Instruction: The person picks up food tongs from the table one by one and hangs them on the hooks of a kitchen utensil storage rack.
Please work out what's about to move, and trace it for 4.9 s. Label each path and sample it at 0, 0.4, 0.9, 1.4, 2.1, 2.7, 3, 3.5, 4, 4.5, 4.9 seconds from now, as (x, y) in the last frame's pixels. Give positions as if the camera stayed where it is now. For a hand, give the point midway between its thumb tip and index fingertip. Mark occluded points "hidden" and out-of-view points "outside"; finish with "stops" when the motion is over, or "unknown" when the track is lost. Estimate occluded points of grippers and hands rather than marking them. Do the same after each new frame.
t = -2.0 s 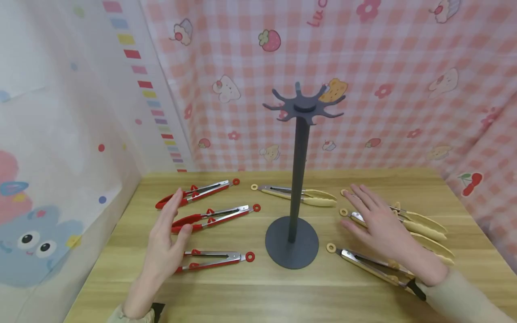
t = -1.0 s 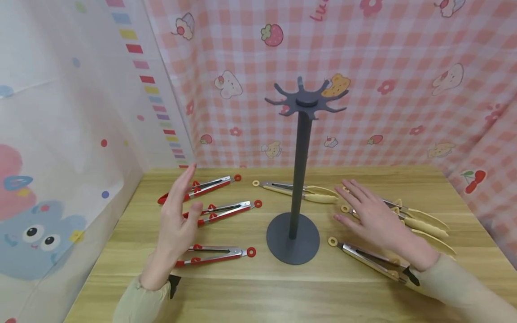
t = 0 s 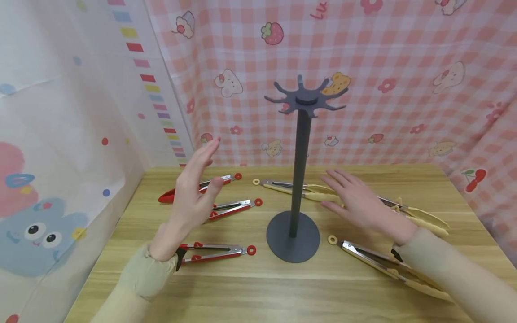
left hand: (221, 160) (222, 149) (231, 138) (246, 128) (268, 110) (294, 103) (301, 106) (295, 104) (290, 106) stops
right hand: (317, 188) (310, 187) (302, 188) (297, 186) (295, 183) (295, 190) (294, 189) (295, 193) stops

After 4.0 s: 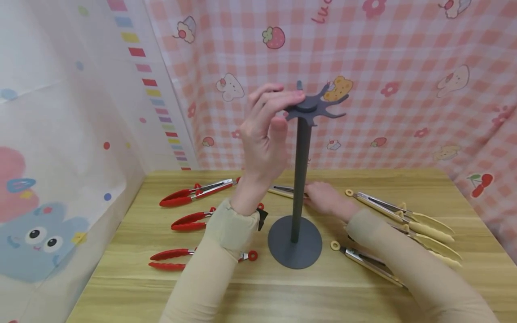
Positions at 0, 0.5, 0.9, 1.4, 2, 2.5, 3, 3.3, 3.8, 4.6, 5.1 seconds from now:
yellow and steel tongs: (302, 193) (302, 193) (302, 194) (303, 193) (305, 191) (309, 185) (314, 180) (322, 174) (333, 169) (352, 167) (362, 166)
right hand: (297, 198) (297, 196) (298, 198) (296, 195) (294, 187) (298, 185) (308, 179) (318, 175) (328, 173) (348, 170) (356, 169)

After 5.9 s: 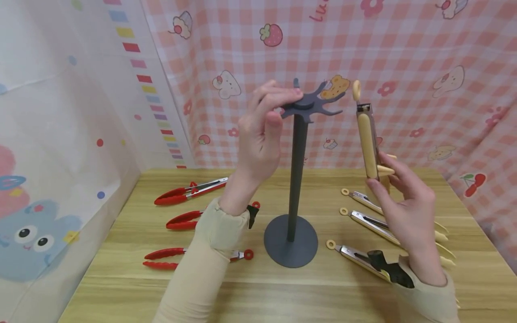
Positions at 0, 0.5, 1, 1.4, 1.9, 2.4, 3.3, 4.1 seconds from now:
yellow and steel tongs: (372, 164) (371, 167) (370, 167) (370, 167) (368, 168) (366, 169) (364, 169) (362, 169)
right hand: (367, 167) (365, 170) (365, 170) (364, 170) (362, 171) (361, 171) (359, 173) (357, 173)

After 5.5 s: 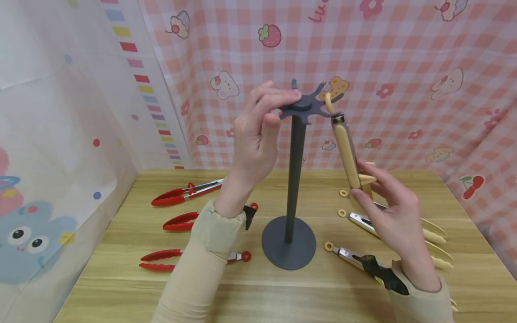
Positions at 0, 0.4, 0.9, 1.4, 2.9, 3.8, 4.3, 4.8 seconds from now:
yellow and steel tongs: (353, 174) (348, 176) (339, 178) (330, 179) (314, 177) (314, 176) (309, 174) (309, 174)
right hand: (349, 177) (343, 181) (333, 183) (324, 183) (309, 183) stops

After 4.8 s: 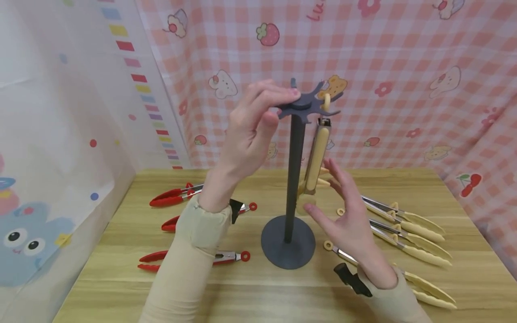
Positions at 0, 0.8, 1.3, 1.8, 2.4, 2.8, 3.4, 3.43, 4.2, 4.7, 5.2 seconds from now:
right hand: (312, 182) (325, 197) (332, 208) (337, 219) (339, 228) (339, 236) (341, 246) (341, 247) (351, 259) (356, 261) (359, 262)

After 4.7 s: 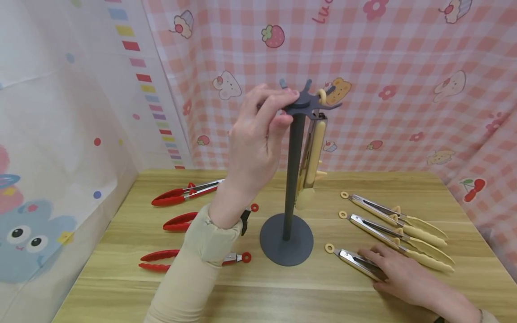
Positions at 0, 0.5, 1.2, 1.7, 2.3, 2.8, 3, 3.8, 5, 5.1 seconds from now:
yellow and steel tongs: (385, 277) (386, 277) (385, 274) (384, 271) (376, 256) (366, 237) (363, 230) (350, 194) (344, 180) (343, 179)
right hand: (358, 264) (361, 266) (361, 264) (359, 257) (354, 240) (347, 219) (346, 211) (340, 185) (335, 174) (335, 173)

